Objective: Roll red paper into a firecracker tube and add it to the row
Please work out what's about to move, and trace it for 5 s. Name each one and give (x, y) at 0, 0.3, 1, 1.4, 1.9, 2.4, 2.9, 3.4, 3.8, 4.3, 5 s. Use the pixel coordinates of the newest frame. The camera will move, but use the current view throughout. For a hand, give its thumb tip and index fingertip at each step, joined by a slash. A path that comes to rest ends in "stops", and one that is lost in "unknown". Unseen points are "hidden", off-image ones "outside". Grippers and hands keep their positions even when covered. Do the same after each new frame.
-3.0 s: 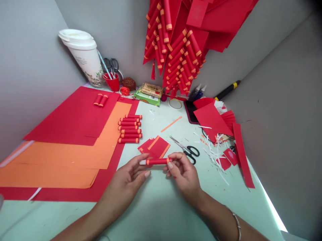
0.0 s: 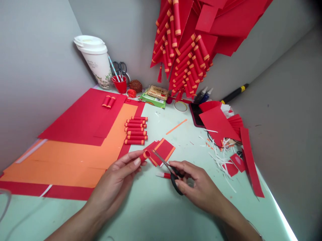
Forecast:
red paper tube with orange ends: (142, 157) (143, 159) (145, 161) (145, 162) (145, 162) (145, 162) (145, 163) (142, 161) (145, 165) (146, 167) (148, 169)
black-handled scissors: (172, 171) (169, 173) (171, 173) (173, 174) (174, 173) (175, 172) (175, 173) (179, 169) (176, 166) (170, 173) (170, 173)
left hand: (144, 159)/(142, 153) (144, 160)/(144, 154) (145, 162)/(145, 155) (145, 163)/(144, 156) (145, 163)/(145, 155) (144, 163)/(145, 156) (144, 162)/(145, 157) (140, 162)/(143, 157) (145, 166)/(146, 158) (149, 165)/(151, 161) (149, 167)/(152, 163)
right hand: (178, 183)/(166, 165) (176, 186)/(164, 168) (178, 185)/(167, 169) (180, 185)/(168, 169) (181, 184)/(170, 169) (182, 183)/(170, 169) (182, 183)/(170, 169) (186, 179)/(174, 165) (182, 177)/(172, 162) (177, 191)/(167, 169) (176, 189)/(167, 169)

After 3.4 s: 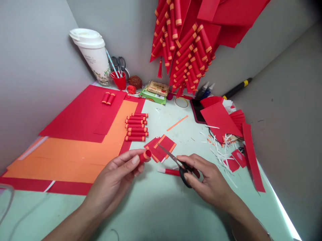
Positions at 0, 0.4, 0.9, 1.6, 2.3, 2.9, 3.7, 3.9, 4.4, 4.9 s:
red paper tube with orange ends: (143, 157) (146, 161) (147, 163) (149, 165) (149, 165) (147, 162) (147, 162) (147, 161) (148, 160) (154, 177)
black-handled scissors: (180, 165) (177, 162) (171, 169) (171, 169) (171, 168) (178, 160) (170, 169) (170, 168) (191, 147) (190, 144)
left hand: (141, 157)/(144, 153) (146, 162)/(147, 154) (149, 161)/(152, 157) (150, 163)/(153, 159) (150, 163)/(151, 159) (149, 163)/(148, 154) (150, 164)/(147, 156) (150, 163)/(147, 155) (147, 158)/(148, 155) (158, 175)/(158, 175)
right hand: (187, 175)/(175, 161) (183, 172)/(173, 158) (178, 186)/(168, 165) (177, 184)/(168, 165) (178, 180)/(169, 164) (180, 172)/(174, 153) (176, 186)/(167, 163) (176, 184)/(166, 164) (196, 153)/(195, 144) (192, 155)/(186, 148)

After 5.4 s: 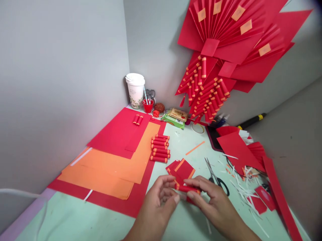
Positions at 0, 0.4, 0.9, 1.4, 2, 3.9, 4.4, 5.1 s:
red paper tube with orange ends: (187, 189) (186, 164) (184, 161) (166, 134) hidden hidden hidden hidden
row of red paper firecracker tubes: (160, 149) (160, 149) (160, 149) (160, 149) (160, 150) (168, 146) (174, 138) (175, 136)
left hand: (181, 193)/(177, 182) (170, 184)/(166, 176) (169, 180)/(166, 173) (171, 183)/(171, 179) (155, 166)/(151, 159) (164, 129)/(162, 127) (173, 121)/(171, 120) (165, 117)/(170, 120)
right hand: (188, 191)/(183, 185) (187, 164)/(183, 160) (185, 164)/(182, 160) (168, 136)/(163, 133) (157, 144)/(157, 139) unknown

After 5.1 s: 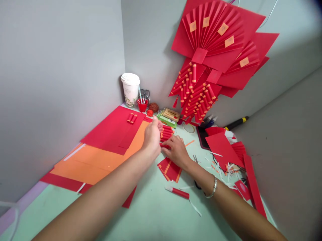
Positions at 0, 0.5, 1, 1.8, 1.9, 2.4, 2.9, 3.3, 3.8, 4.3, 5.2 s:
stack of small red papers with orange trim: (170, 169) (170, 169) (169, 168) (167, 165) (167, 166) (177, 160) (162, 171) (162, 170) stops
small red paper with orange edges: hidden hidden hidden hidden hidden hidden (171, 178) (172, 175) (187, 167) (189, 166) (181, 164)
left hand: (157, 117)/(162, 119) (163, 166)/(164, 165) (141, 176)/(139, 164) (169, 176)/(166, 168) (168, 176)/(164, 169) (166, 173)/(164, 170) (163, 170)/(165, 167) (163, 170)/(165, 166) (161, 170)/(162, 163) (164, 172)/(162, 162) (166, 173)/(161, 161)
right hand: (162, 148)/(162, 146) (168, 150)/(168, 148) (167, 176)/(171, 160) (171, 179)/(168, 158) (172, 178)/(168, 158) (184, 170)/(179, 156) (175, 188)/(165, 172) (177, 185)/(169, 173) (193, 165)/(187, 163) (188, 169)/(187, 167) (187, 175)/(185, 161)

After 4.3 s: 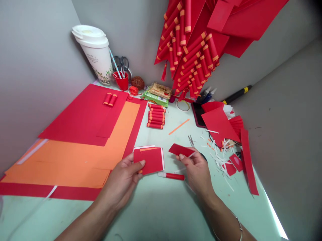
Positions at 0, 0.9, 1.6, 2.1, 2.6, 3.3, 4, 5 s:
stack of small red papers with orange trim: (149, 160) (148, 160) (155, 157) (154, 162) (154, 159) (158, 170) (148, 160) (148, 160)
small red paper with orange edges: (181, 151) (172, 150) (181, 146) (180, 147) (178, 153) (179, 153) (179, 149) (179, 151)
left hand: (151, 162)/(150, 150) (154, 164)/(149, 150) (150, 157)/(149, 151) (157, 166)/(153, 156) (154, 162)/(153, 152) (158, 165)/(161, 157) (150, 161)/(148, 149) (147, 158)/(143, 147)
right hand: (180, 154)/(180, 151) (180, 162)/(177, 146) (179, 154)/(183, 142) (179, 155)/(184, 142) (172, 162)/(173, 162) (182, 163)/(174, 163) (181, 156)/(188, 138) (183, 154)/(184, 152)

